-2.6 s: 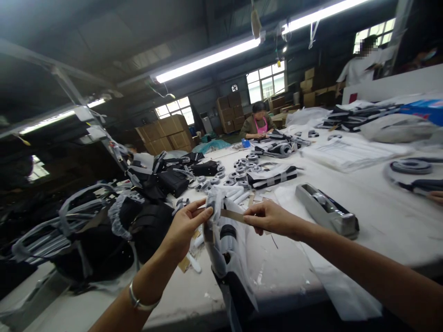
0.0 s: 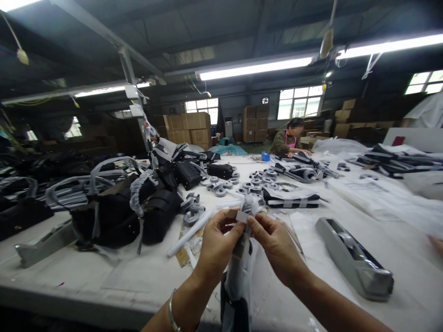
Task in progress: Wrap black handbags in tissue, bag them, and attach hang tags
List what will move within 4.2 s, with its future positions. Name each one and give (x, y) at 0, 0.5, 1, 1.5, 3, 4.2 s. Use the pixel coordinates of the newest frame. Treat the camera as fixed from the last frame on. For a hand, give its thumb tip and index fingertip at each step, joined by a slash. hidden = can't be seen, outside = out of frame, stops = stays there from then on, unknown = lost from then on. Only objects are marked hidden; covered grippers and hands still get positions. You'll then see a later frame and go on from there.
tissue-wrapped black handbag: (237, 281) (236, 287) (249, 298) (245, 290) (250, 271) (239, 279)
left hand: (248, 220)/(243, 211) (240, 222)/(240, 214) (249, 233)/(240, 209) (250, 226)/(247, 216) (244, 222)/(233, 210) (250, 228)/(244, 218)
right hand: (249, 218)/(243, 220) (243, 221)/(242, 221) (249, 222)/(246, 231) (254, 226)/(250, 228) (399, 276)/(396, 277) (251, 226)/(254, 235)

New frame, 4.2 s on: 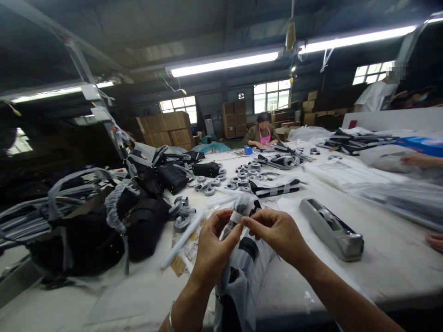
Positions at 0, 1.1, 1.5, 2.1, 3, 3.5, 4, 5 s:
tissue-wrapped black handbag: (239, 277) (246, 275) (234, 290) (261, 248) (270, 262) stops
white paper strip: (236, 218) (240, 220) (243, 206) (264, 200) hidden hidden hidden hidden
hang tag with string: hidden hidden hidden hidden (216, 199) (228, 205) (224, 194) (224, 210)
left hand: (243, 224)/(236, 214) (244, 230)/(237, 217) (217, 241)/(213, 223) (197, 234)/(195, 233) (204, 183)/(206, 187) (192, 196)/(190, 195) (212, 196)/(216, 199) (235, 177)/(239, 171)
right hand: (243, 221)/(248, 229) (244, 221)/(252, 204) (240, 203)/(248, 191) (263, 195)/(265, 187) (216, 214)/(215, 195) (224, 202)/(221, 188) (229, 197)/(224, 187) (231, 210)/(224, 185)

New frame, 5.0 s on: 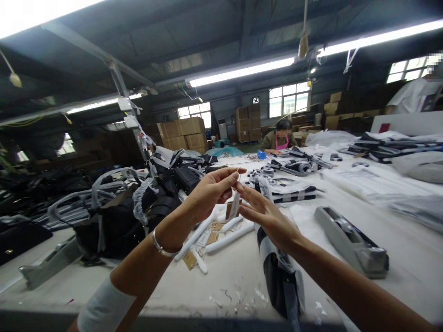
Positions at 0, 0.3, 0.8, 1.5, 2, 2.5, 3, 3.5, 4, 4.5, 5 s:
tissue-wrapped black handbag: (278, 266) (278, 266) (278, 266) (278, 266) (283, 250) (280, 235) stops
hang tag with string: (233, 207) (242, 203) (249, 215) (320, 254) (325, 271) (318, 276) (327, 275) (287, 257) (285, 262) (288, 290) (294, 321)
left hand: (244, 178)/(247, 173) (248, 179)/(251, 172) (246, 167)/(245, 182) (280, 192)/(287, 196) (290, 248)/(289, 238) (263, 252)/(264, 252) (280, 252)/(276, 236) (291, 263)/(288, 235) (274, 264)/(271, 241) (287, 314)/(297, 304) outside
right hand: (239, 206)/(234, 185) (247, 202)/(239, 191) (253, 212)/(245, 224) (304, 214)/(295, 219) (289, 237)/(288, 247) (308, 274)/(295, 257) (308, 264)/(310, 267) (284, 262)/(273, 224) (306, 246)/(301, 228) (296, 278)/(286, 265) (296, 280)/(286, 238)

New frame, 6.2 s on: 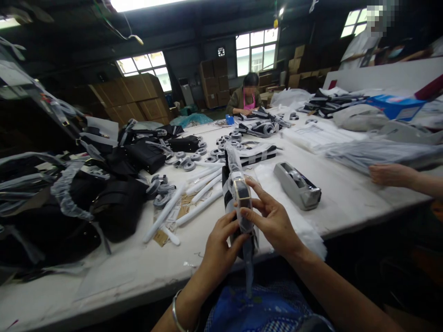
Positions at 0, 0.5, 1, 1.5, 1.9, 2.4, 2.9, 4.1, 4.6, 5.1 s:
tissue-wrapped black handbag: (239, 210) (257, 232) (266, 247) (262, 249) (254, 246) (251, 244) (235, 227) hidden (264, 143) (264, 143)
hang tag with string: hidden (255, 244) (264, 243) (259, 242) (257, 241) hidden hidden hidden hidden hidden
black handbag with gold clasp: (118, 208) (118, 208) (118, 208) (118, 208) (118, 208) (118, 208) (118, 208) (118, 208) (118, 208) (131, 198)
left hand: (247, 232)/(247, 216) (251, 219)/(250, 213) (252, 219)/(247, 208) (253, 219)/(250, 210) (246, 214)/(245, 208) (250, 232)/(243, 214) (231, 235)/(224, 228) (209, 199)/(213, 197) (79, 177)/(56, 174) (71, 105)/(88, 111)
right hand: (241, 208)/(246, 179) (256, 251)/(257, 231) (265, 240)/(256, 232) (257, 248)/(254, 228) (268, 252)/(257, 243) (266, 259)/(258, 252) (254, 232)/(246, 226) unknown

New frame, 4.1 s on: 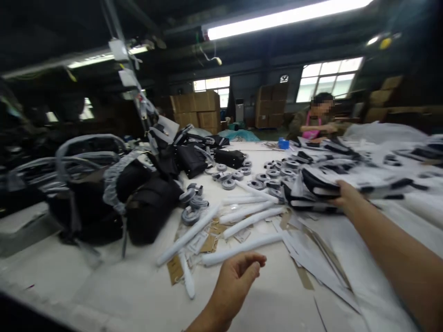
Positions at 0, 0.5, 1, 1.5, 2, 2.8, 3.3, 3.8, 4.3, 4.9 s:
black handbag with gold clasp: (151, 208) (151, 208) (163, 215) outside outside outside outside outside outside (279, 322)
left hand: (261, 263)/(265, 259) (127, 170)/(112, 161) (141, 84)/(158, 97) unknown

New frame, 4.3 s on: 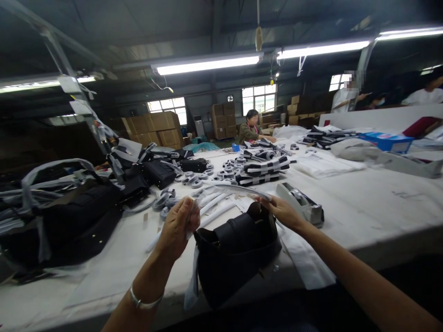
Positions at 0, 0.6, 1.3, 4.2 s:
black handbag with gold clasp: (237, 255) (239, 251) (232, 242) hidden
left hand: (192, 199)/(192, 215) (212, 264)/(201, 242) (215, 259)/(214, 229) outside
right hand: (262, 200)/(257, 198) (261, 222)/(257, 217) (252, 251)/(240, 223) unknown

